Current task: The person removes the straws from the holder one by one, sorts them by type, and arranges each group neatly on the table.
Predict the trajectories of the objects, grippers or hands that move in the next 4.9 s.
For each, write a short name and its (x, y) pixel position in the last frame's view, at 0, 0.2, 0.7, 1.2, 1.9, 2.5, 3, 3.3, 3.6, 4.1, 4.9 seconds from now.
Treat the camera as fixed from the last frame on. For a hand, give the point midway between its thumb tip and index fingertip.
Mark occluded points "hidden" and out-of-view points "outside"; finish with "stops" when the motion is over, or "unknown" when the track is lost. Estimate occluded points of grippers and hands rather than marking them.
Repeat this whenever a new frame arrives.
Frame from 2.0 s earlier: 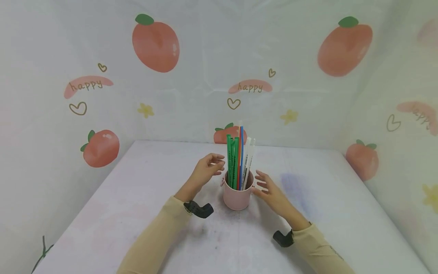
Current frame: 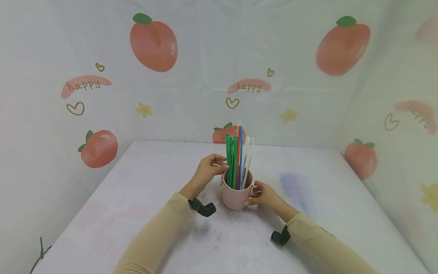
green wrapped straw: (229, 161) (229, 161) (228, 162) (228, 162) (228, 161) (228, 162) (228, 162) (228, 161) (227, 161) (226, 159) (223, 149)
left hand: (225, 164) (225, 165) (225, 165) (227, 166) (227, 167) (226, 167) (226, 166) (226, 166) (225, 165) (224, 162) (219, 144)

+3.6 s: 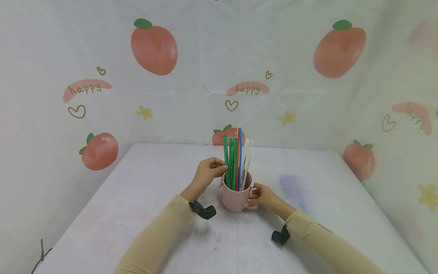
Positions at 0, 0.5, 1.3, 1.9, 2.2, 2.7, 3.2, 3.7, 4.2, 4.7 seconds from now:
green wrapped straw: (227, 162) (226, 160) (222, 150) (219, 140) (217, 144) (213, 151) (211, 161) (209, 173) (209, 184) (210, 188)
left hand: (224, 167) (223, 163) (218, 145) (213, 131) (212, 132) (208, 139) (208, 148) (207, 161) (207, 171) (207, 177)

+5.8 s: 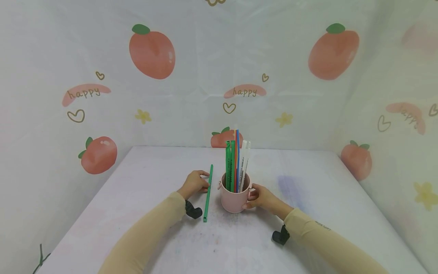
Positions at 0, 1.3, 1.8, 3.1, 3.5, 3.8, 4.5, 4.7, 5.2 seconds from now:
left hand: (207, 183) (205, 183) (205, 184) (215, 166) (221, 165) (224, 167) stops

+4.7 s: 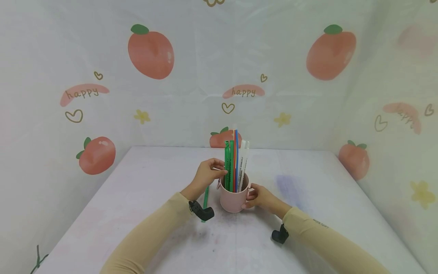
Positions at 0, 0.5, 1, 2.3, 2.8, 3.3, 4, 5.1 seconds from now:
green wrapped straw: (227, 166) (227, 166) (226, 166) (219, 158) (210, 155) (207, 161) (203, 175) (202, 188)
left hand: (224, 169) (224, 170) (222, 168) (213, 152) (202, 146) (199, 151) (200, 163) (200, 175)

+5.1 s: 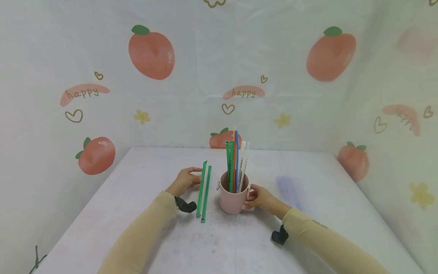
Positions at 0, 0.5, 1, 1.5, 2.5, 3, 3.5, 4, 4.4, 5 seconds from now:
left hand: (200, 175) (200, 178) (200, 180) (201, 181) (199, 182) (199, 181) (198, 175) (210, 162) (220, 160) (226, 167)

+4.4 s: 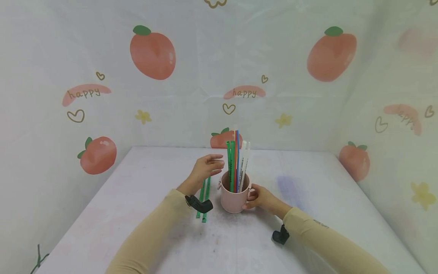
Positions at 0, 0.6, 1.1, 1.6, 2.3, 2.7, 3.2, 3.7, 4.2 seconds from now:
green wrapped straw: (230, 166) (230, 166) (230, 167) (229, 166) (227, 163) (226, 162) (223, 159) (220, 156) (217, 155)
left hand: (221, 160) (227, 167) (227, 167) (226, 166) (225, 163) (223, 160) (220, 155) (215, 148) (209, 142)

